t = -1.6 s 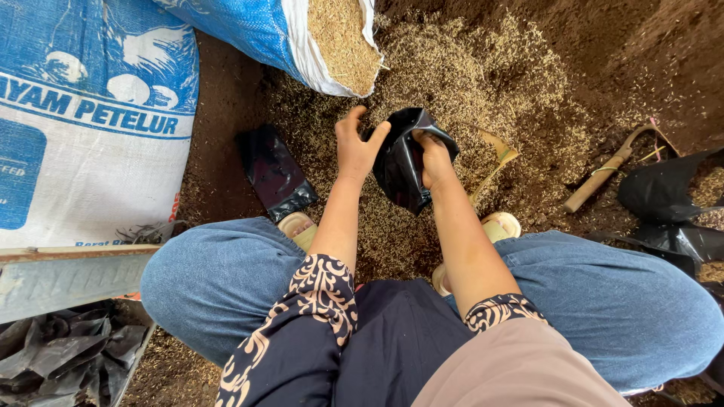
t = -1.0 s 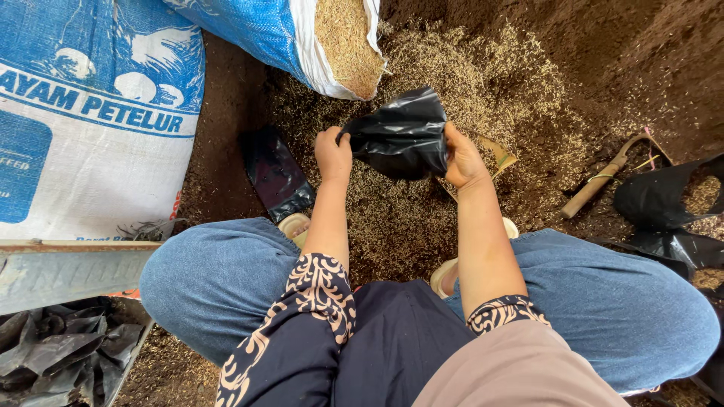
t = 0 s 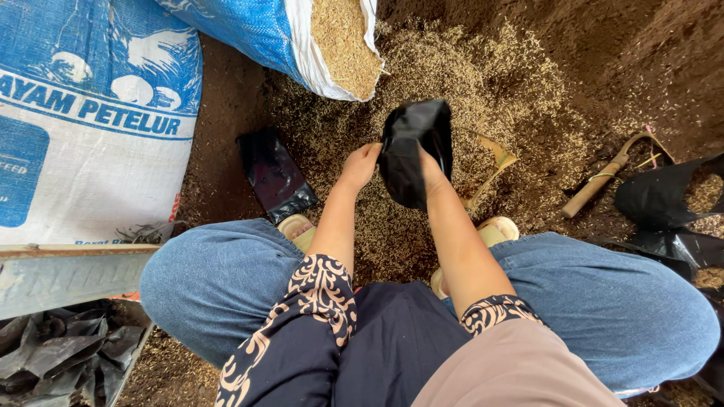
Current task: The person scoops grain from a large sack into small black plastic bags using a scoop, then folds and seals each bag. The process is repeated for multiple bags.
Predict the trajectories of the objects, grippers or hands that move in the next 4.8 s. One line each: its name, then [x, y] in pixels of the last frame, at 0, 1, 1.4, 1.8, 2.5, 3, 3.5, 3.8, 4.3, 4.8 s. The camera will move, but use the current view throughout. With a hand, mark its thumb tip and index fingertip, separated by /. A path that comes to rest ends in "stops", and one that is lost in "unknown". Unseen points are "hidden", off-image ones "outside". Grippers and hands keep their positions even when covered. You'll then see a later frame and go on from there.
black plastic bag: [414, 149] [402, 144] [411, 145] [413, 147] [413, 134] [413, 135] [412, 139] [398, 170] [426, 141] [419, 154]
yellow plastic scoop: [493, 164] [493, 164] [500, 127] [482, 93] [526, 96] [504, 149] [489, 145] [488, 142] [518, 109] [470, 125]
left hand: [379, 143]/[379, 141] [380, 109]/[380, 106] [386, 109]/[384, 109] [396, 101]/[394, 98] [389, 104]/[389, 103] [391, 104]/[388, 97] [403, 117]/[383, 103] [390, 156]/[384, 153] [409, 105]/[399, 98] [421, 115]/[419, 112]
right hand: [410, 131]/[394, 137] [477, 178]/[500, 193] [493, 151]/[509, 136] [493, 125]/[528, 82] [529, 138]/[580, 89] [504, 175]/[533, 153] [477, 165]/[498, 153] [481, 159]/[486, 155] [529, 126]/[522, 127] [473, 135]/[489, 118]

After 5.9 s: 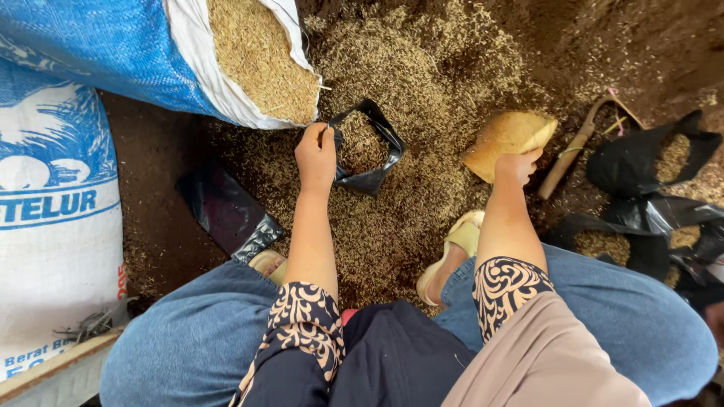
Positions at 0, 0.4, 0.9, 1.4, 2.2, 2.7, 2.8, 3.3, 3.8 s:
black plastic bag: [365, 146] [369, 143] [364, 148] [357, 179] [350, 154] [353, 150] [356, 140] [359, 144] [380, 147]
yellow plastic scoop: [509, 142] [459, 115] [449, 124] [415, 129] [442, 87] [450, 124] stops
left hand: [329, 129]/[329, 128] [335, 128]/[335, 128] [335, 128]/[331, 135] [335, 135]/[333, 140] [320, 148]/[317, 159] [307, 147]/[305, 158] [307, 146]/[305, 156] [319, 151]/[316, 160] [372, 163]/[368, 171]
right hand: [510, 159]/[543, 147] [463, 123]/[483, 105] [455, 139]/[460, 123] [443, 147]/[436, 114] [441, 120]/[479, 75] [390, 137]/[397, 145] [400, 127]/[404, 133] [403, 128]/[412, 126] [369, 162]/[364, 161]

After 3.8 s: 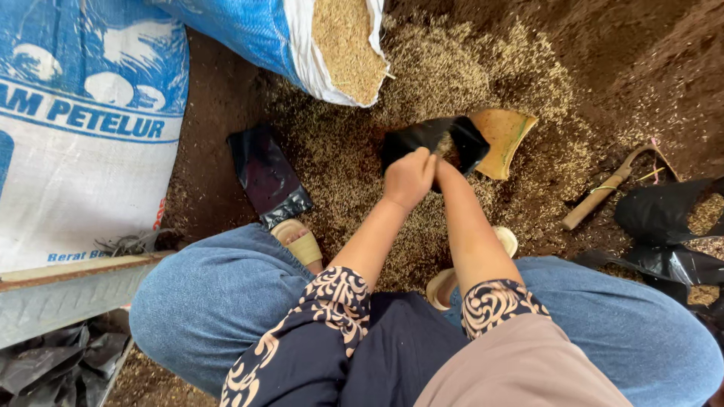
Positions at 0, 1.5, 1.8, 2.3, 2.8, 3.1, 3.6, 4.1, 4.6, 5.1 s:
black plastic bag: [436, 145] [457, 142] [458, 151] [429, 142] [451, 143] [440, 151] [442, 151] [426, 146] [425, 151] [441, 150]
left hand: [431, 155]/[424, 163] [453, 103]/[439, 83] [443, 109]/[441, 109] [402, 172]/[385, 152] [424, 122]/[421, 122] [443, 174]/[442, 175] [432, 131]/[422, 125] [398, 157]/[390, 167] [396, 149]/[388, 149] [364, 116]/[375, 137]
right hand: [417, 158]/[411, 157] [490, 122]/[495, 131] [474, 160]/[483, 163] [453, 133]/[471, 115] [419, 143]/[420, 122] [429, 167]/[426, 151] [438, 158]/[434, 145] [450, 132]/[438, 127] [455, 135]/[459, 132] [521, 141]/[548, 149]

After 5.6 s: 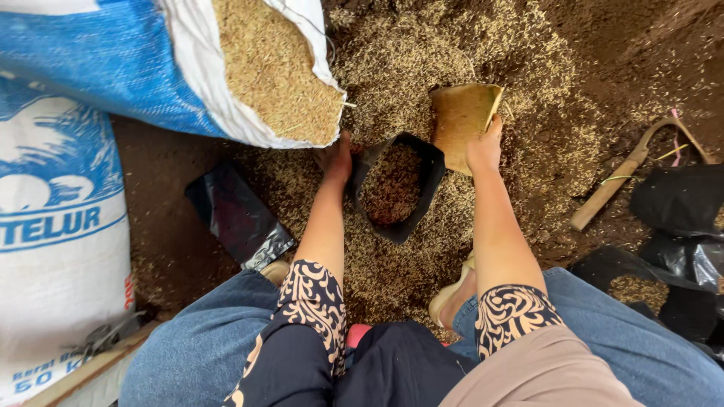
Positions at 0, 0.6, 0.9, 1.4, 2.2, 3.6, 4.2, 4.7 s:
black plastic bag: [396, 187] [396, 187] [396, 187] [396, 187] [383, 182] [372, 184] [390, 182] [387, 186]
yellow plastic scoop: [465, 124] [466, 119] [475, 124] [519, 104] [483, 146] [468, 155] [431, 141] [481, 116]
left hand: [349, 133]/[330, 127] [414, 92]/[408, 95] [399, 92]/[393, 95] [395, 175]/[369, 134] [485, 187]/[488, 175] [430, 197]/[411, 175] [376, 178]/[377, 144] [362, 188]/[341, 187]
right hand: [481, 138]/[498, 112] [471, 127]/[491, 107] [480, 128]/[489, 121] [524, 114]/[527, 114] [500, 165]/[509, 147] [479, 172]/[500, 156] [416, 183]/[467, 140] [464, 136]/[522, 132]

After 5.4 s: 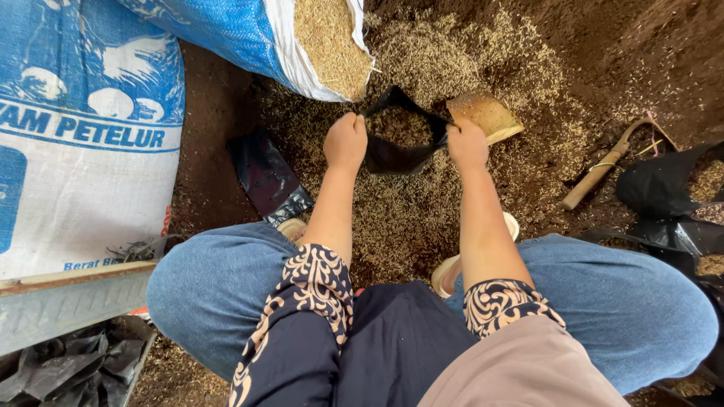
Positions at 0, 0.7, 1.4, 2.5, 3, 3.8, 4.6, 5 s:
black plastic bag: [402, 133] [416, 128] [420, 129] hidden hidden hidden hidden hidden
stack of flat black plastic bags: [269, 175] [269, 175] [269, 175] [269, 175] [269, 175] [257, 164] [287, 144] [318, 153]
left hand: [361, 114]/[357, 130] [388, 143]/[369, 154] [384, 122]/[378, 135] [429, 129]/[424, 137] [394, 156]/[387, 156] [290, 202]/[276, 175] [299, 133]/[304, 141] [320, 135]/[326, 138]
right hand: [446, 125]/[451, 130] [442, 125]/[465, 132] [448, 143]/[454, 145] [687, 190]/[692, 193] [665, 168]/[672, 167] [363, 137]/[357, 116] [308, 142]/[312, 130] [333, 144]/[333, 137]

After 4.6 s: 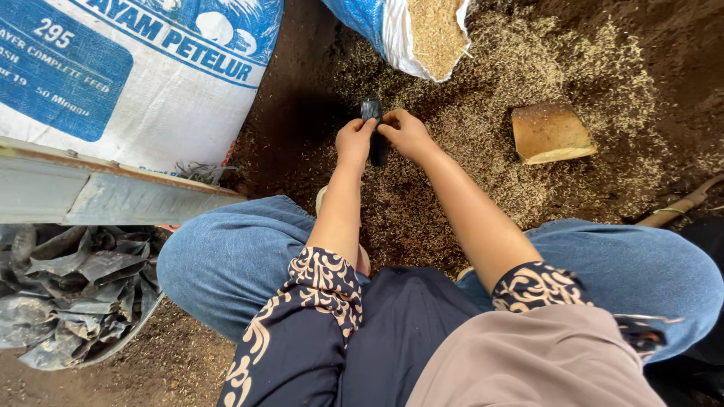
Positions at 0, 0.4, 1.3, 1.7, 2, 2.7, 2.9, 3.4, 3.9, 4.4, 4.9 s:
stack of flat black plastic bags: [372, 127] [406, 144] [429, 157] [416, 141] [352, 148] stops
black plastic bag: hidden hidden [455, 153] [502, 139] [516, 128] [486, 140] [459, 122] [477, 121] [482, 127] [505, 123] [483, 154]
left hand: [373, 118]/[374, 127] [397, 126]/[399, 130] [415, 135]/[406, 136] [358, 117]/[357, 119] [318, 144]/[276, 140] [441, 124]/[441, 127] [453, 115]/[448, 124] [473, 116]/[474, 116] [477, 119]/[478, 123] [450, 109]/[443, 119] [476, 133]/[475, 124]
right hand: [381, 129]/[386, 118] [410, 138]/[408, 131] [481, 133]/[483, 145] [553, 125]/[546, 137] [568, 110]/[557, 116] [542, 125]/[554, 124] [492, 124]/[492, 127] [492, 121]/[485, 124] [492, 126]/[486, 127] [560, 137]/[561, 135] [502, 130]/[513, 116]

